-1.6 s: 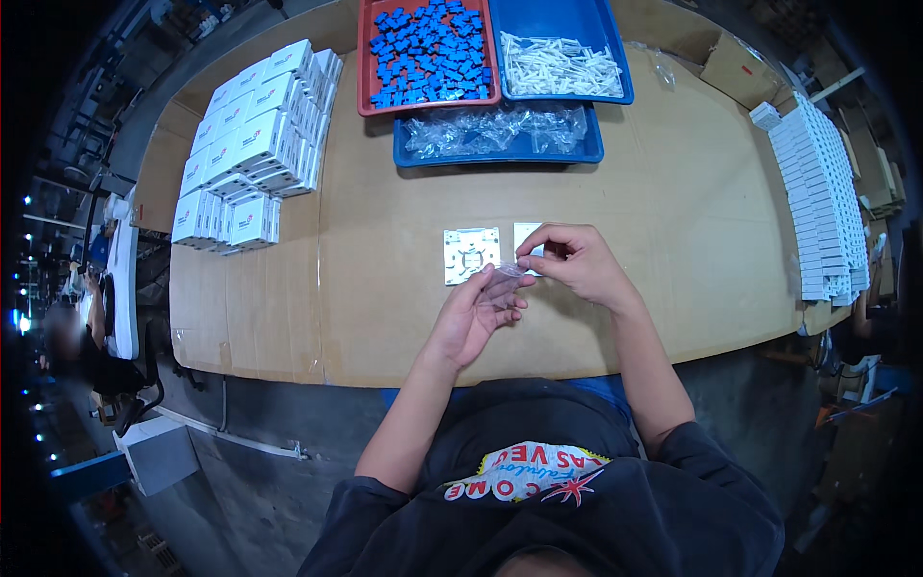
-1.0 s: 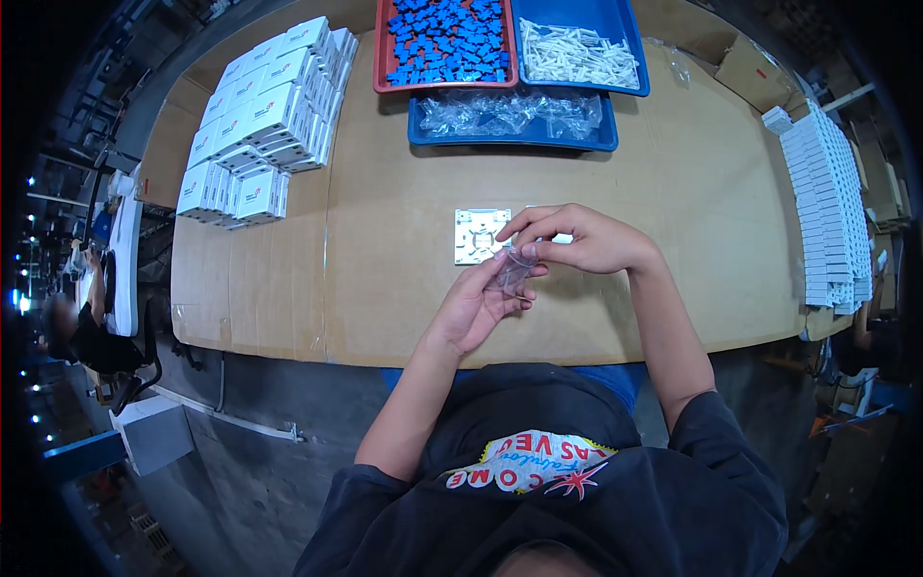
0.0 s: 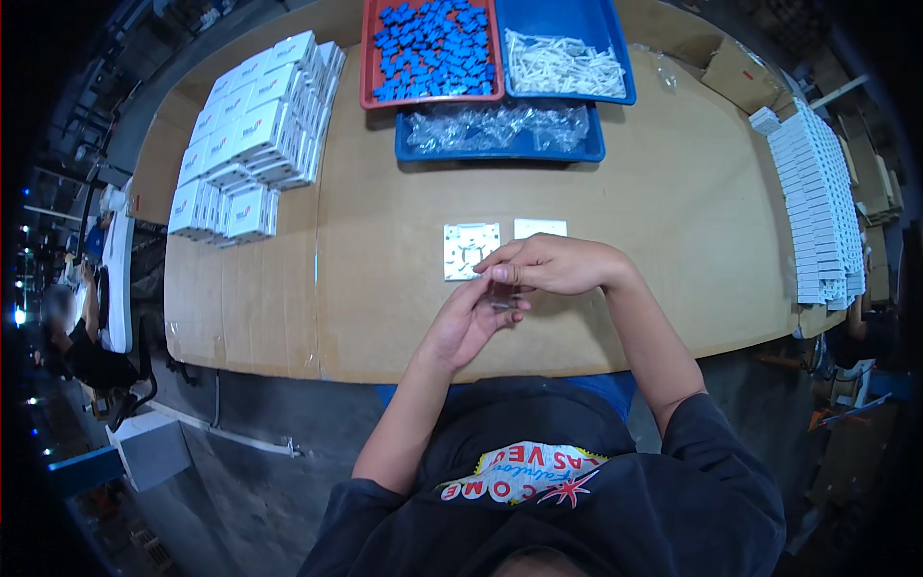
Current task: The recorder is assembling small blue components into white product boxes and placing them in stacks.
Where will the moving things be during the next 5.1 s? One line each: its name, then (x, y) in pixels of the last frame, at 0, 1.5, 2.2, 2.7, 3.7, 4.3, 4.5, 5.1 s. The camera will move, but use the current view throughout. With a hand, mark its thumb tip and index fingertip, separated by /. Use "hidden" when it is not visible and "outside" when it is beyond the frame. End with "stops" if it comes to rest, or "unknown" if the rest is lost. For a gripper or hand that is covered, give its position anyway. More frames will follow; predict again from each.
small clear plastic bag: (502, 294) (485, 287) (512, 256) (514, 260) (510, 263) (501, 276) (491, 279) (500, 274)
white plastic wall anchor: hidden (593, 22) (537, 226) (519, 233) (508, 271) (495, 289) (487, 292) (497, 288)
left hand: (480, 270)/(515, 272) (463, 272)/(502, 270) (491, 237)/(529, 241) (502, 237)/(533, 243) (498, 238)/(529, 240) (479, 255)/(515, 258) (472, 257)/(508, 260) (478, 254)/(517, 255)
right hand: (493, 270)/(494, 289) (596, 28)/(584, 29) (552, 217)/(550, 213) (534, 235)/(527, 232) (512, 238)/(503, 250) (587, 64)/(581, 62) (583, 66)/(577, 65) (604, 55)/(595, 53)

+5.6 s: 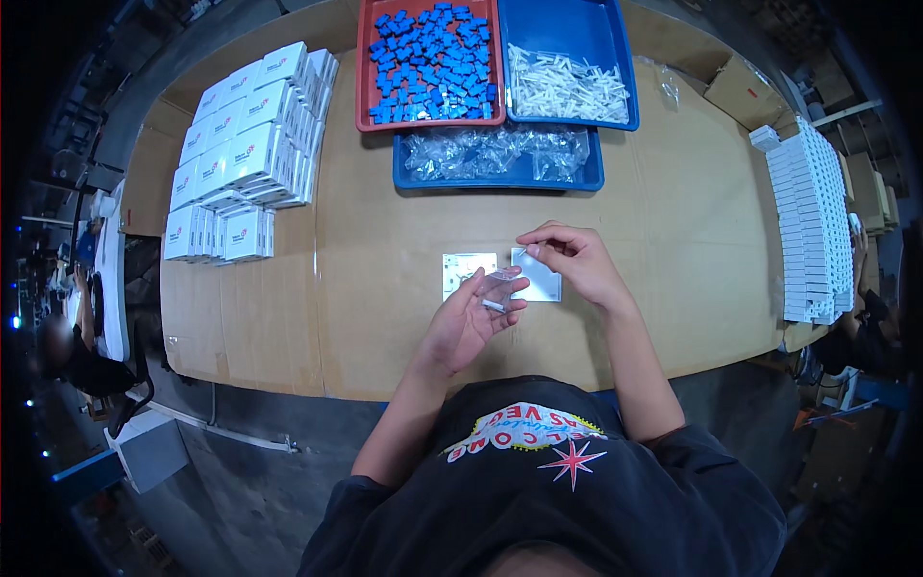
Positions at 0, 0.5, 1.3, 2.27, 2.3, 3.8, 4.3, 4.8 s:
small clear plastic bag: (498, 291) (512, 302) (507, 301) (501, 290) (501, 290) (493, 273) (501, 295) (499, 296)
white plastic wall anchor: (493, 304) (507, 315) (505, 310) (496, 305) (496, 304) (486, 285) (494, 306) hidden
white plastic wall anchor: (522, 252) (516, 268) (504, 282) (499, 279) (502, 278) hidden hidden hidden
white plastic wall anchor: hidden hidden hidden hidden hidden (560, 216) (513, 272) (500, 285)
left hand: (476, 270)/(514, 272) (500, 282)/(529, 289) (493, 276)/(523, 275) (486, 275)/(516, 275) (484, 275)/(515, 276) (478, 256)/(508, 257) (482, 273)/(516, 277) (483, 278)/(512, 279)
right hand: (532, 249)/(522, 235) (528, 287)/(520, 282) (503, 289)/(498, 294) (509, 258)/(504, 269) (515, 239)/(507, 250) (570, 213)/(567, 203) (523, 269)/(520, 262) (512, 291)/(505, 287)

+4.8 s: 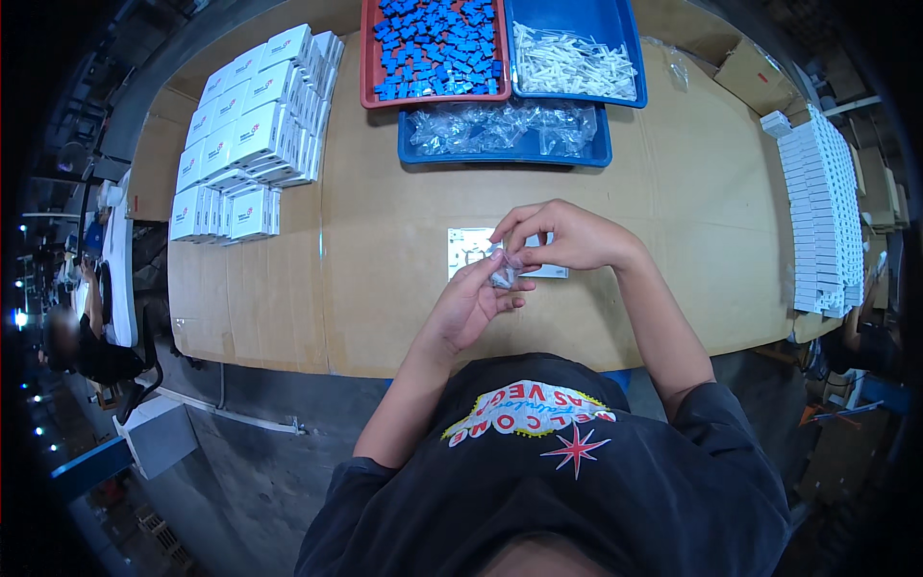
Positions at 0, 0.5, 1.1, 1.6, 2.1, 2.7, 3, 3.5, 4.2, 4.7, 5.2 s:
small clear plastic bag: (505, 270) (508, 269) (503, 268) (509, 277) (508, 284) (508, 257) (513, 259) (509, 263) (515, 250) (502, 249) (493, 255)
white plastic wall anchor: hidden hidden hidden hidden (626, 56) (539, 226) (522, 241) (513, 250) hidden hidden hidden
left hand: (489, 251)/(519, 253) (490, 248)/(520, 246) (483, 249)/(517, 252) (492, 257)/(528, 261) (491, 268)/(521, 268) (486, 240)/(516, 240) (490, 244)/(520, 244) (490, 246)/(516, 249) (504, 258)/(515, 253) (482, 241)/(489, 234) (475, 240)/(480, 233)
right hand: (518, 264)/(511, 260) (512, 247)/(501, 255) (522, 214)/(512, 216) (567, 49)/(570, 40) (635, 61)/(625, 52) (561, 218)/(560, 209) (533, 236)/(529, 231) (522, 252)/(522, 253) (517, 247)/(518, 228) (511, 243)/(507, 229) (508, 238)/(504, 234)

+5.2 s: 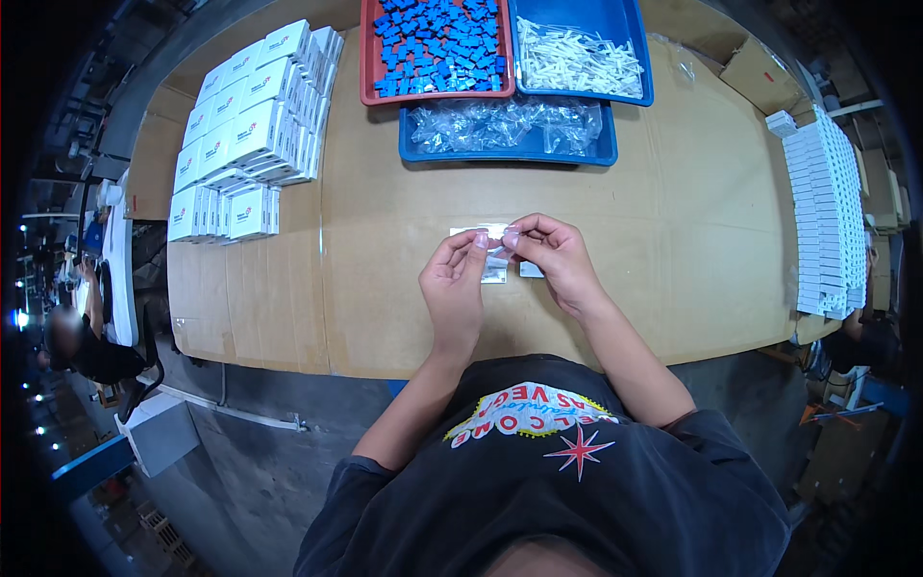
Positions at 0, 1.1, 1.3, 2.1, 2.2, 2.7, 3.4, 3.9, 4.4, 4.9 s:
small clear plastic bag: (496, 255) (499, 251) (499, 253) (499, 254) (499, 254) (502, 255) (497, 243) (524, 250) (517, 248) (500, 242)
left hand: (478, 240)/(483, 233) (478, 240)/(482, 234) (479, 241)/(483, 239) (488, 245)/(489, 240) (489, 245)/(490, 241) (490, 246)/(492, 244) (467, 238)/(488, 239) (488, 247)/(496, 244) stops
right hand: (512, 239)/(507, 234) (513, 236)/(510, 230) (512, 236)/(507, 231) (505, 243)/(501, 236) (504, 243)/(501, 236) (509, 243)/(508, 241) (522, 239)/(511, 238) (531, 259)/(522, 233) (510, 258)/(504, 236) (511, 246)/(507, 234)

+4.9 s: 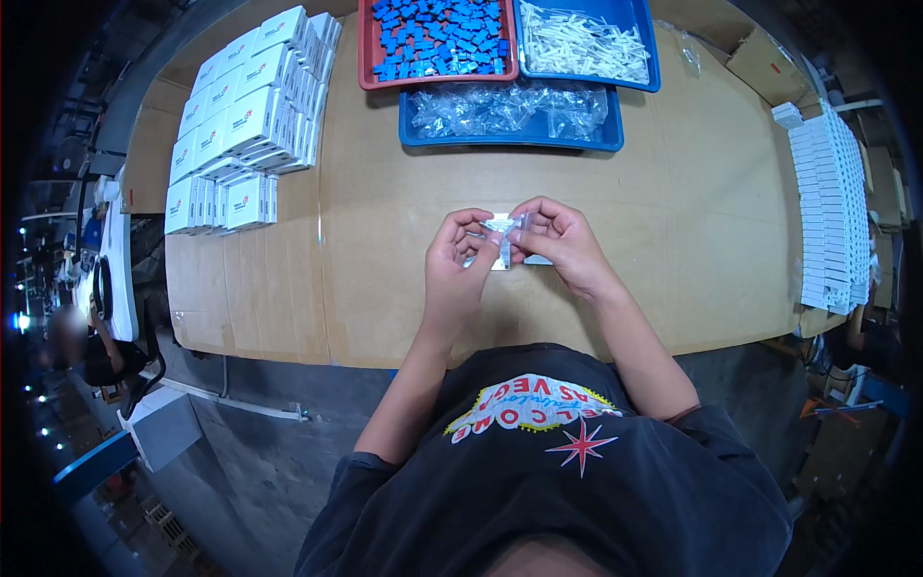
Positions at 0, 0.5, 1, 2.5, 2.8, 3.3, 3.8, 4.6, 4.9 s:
small clear plastic bag: (503, 228) (496, 229) (492, 229) (484, 241) (482, 242) (483, 247) (483, 255) stops
left hand: (495, 239)/(487, 216) (477, 234)/(471, 214) (481, 239)/(475, 214) (468, 248)/(466, 240) (467, 252)/(464, 244) (469, 249)/(467, 244) (472, 272)/(470, 257) (481, 284)/(472, 262) (483, 281)/(468, 245)
right hand: (515, 232)/(510, 220) (512, 236)/(509, 229) (514, 233)/(504, 214) (502, 245)/(502, 233) (499, 246)/(501, 236) (502, 251)/(502, 240) (502, 254)/(506, 252) (508, 264)/(509, 259) (503, 204)/(501, 202)

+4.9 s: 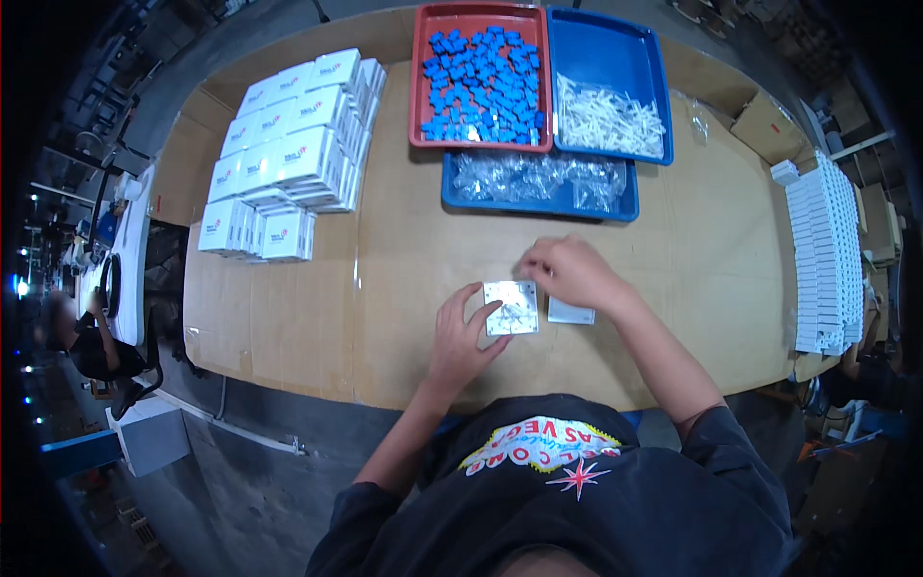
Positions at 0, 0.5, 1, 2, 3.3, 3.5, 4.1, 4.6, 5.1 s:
small blue plastic component: hidden hidden (504, 32) (555, 178) (495, 292) (494, 294) (500, 274) (520, 273) (509, 297)
left hand: (507, 335)/(497, 302) (511, 336)/(489, 292) (514, 336)/(491, 291) (510, 334)/(486, 288) (513, 333)/(478, 277) (512, 333)/(478, 277) (505, 330)/(471, 279) (509, 329)/(492, 271) (504, 325)/(479, 272)
right hand: (532, 267)/(529, 264) (502, 39)/(501, 30) (505, 36)/(506, 28) (568, 186)/(555, 162) (500, 302)/(493, 283) (497, 303)/(493, 287) (533, 305)/(526, 276) (587, 316)/(586, 300) (570, 312)/(580, 276)

